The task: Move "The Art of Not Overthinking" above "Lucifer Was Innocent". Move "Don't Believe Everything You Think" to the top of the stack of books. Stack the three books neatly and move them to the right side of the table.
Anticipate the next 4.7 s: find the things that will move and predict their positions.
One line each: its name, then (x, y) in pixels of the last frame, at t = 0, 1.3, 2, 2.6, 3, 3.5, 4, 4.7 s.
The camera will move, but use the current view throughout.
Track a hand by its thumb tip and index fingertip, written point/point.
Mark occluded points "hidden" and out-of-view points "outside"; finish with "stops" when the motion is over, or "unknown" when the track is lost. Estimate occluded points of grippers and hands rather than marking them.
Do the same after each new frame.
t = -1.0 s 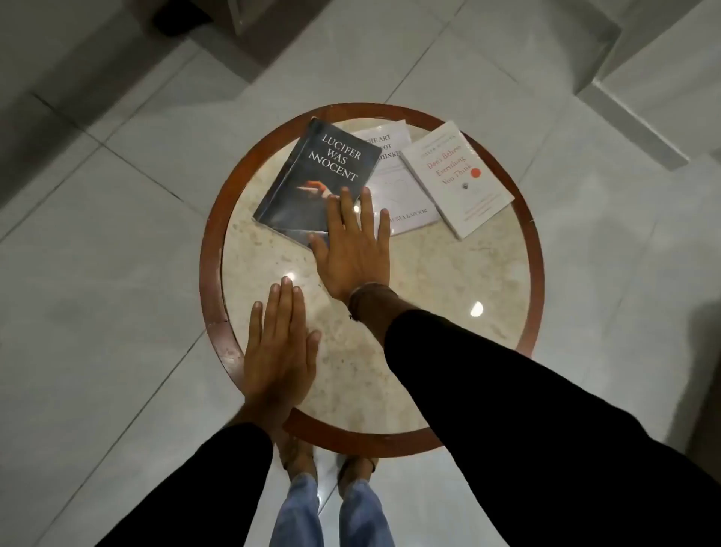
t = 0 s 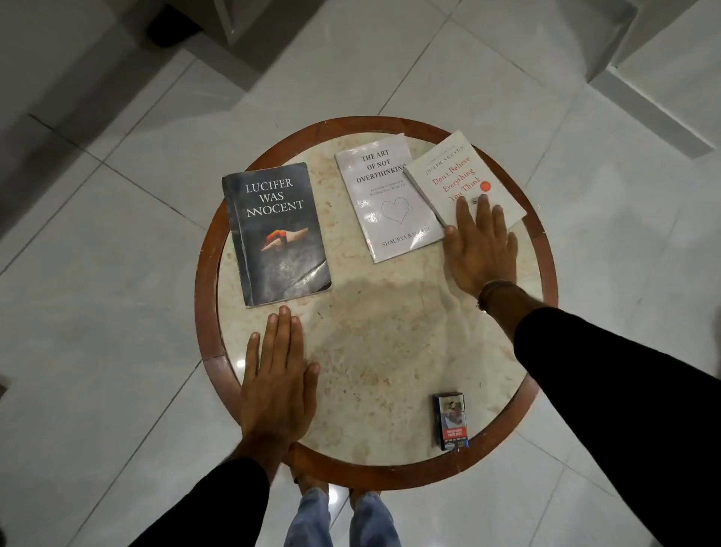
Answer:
black book "Lucifer Was Innocent": (276, 233) (276, 233) (276, 233) (276, 233) (276, 233) hidden hidden (277, 169)
pale book "The Art of Not Overthinking": (389, 197) (357, 189) (273, 236) (273, 236) (273, 236) hidden hidden (277, 185)
white book "Don't Believe Everything You Think": (463, 189) (502, 214) (502, 214) (471, 231) (395, 216) (265, 235) (266, 234) (278, 234)
left hand: (317, 360)/(293, 322) (313, 359)/(291, 317) (312, 360)/(289, 319) (310, 360)/(287, 320) (311, 359)/(290, 317) (312, 357)/(292, 322) (253, 251)/(223, 247) (246, 256)/(216, 217)
right hand: (452, 225)/(467, 203) (382, 218)/(377, 211) (421, 226)/(449, 222) (446, 254)/(482, 250) (419, 237)/(421, 226) (295, 249)/(317, 250) (289, 229)/(326, 219) (306, 239)/(311, 203)

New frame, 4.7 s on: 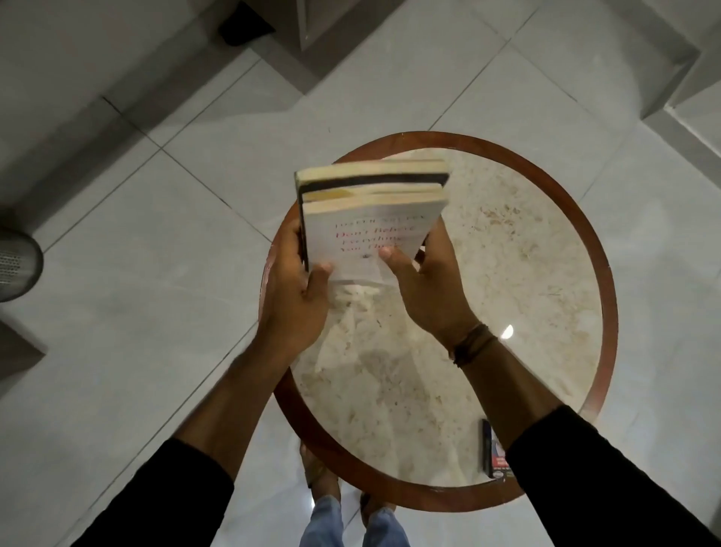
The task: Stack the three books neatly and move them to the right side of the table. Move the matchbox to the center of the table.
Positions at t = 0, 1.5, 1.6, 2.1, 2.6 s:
black book "Lucifer Was Innocent": (372, 175) (518, 235) (518, 236) (512, 271) (512, 271)
white book "Don't Believe Everything You Think": (370, 239) (559, 280) stops
small dark matchbox with red label: (496, 449) (496, 449) (496, 449) (496, 449) (473, 420)
left hand: (329, 257)/(306, 215) (526, 297)/(510, 271) (527, 295)/(507, 267) (398, 348)/(373, 312) (336, 347)/(322, 306)
right hand: (388, 247)/(399, 212) (570, 291)/(576, 288) (569, 290)/(579, 289) (528, 429)/(549, 418) (452, 434)/(478, 413)

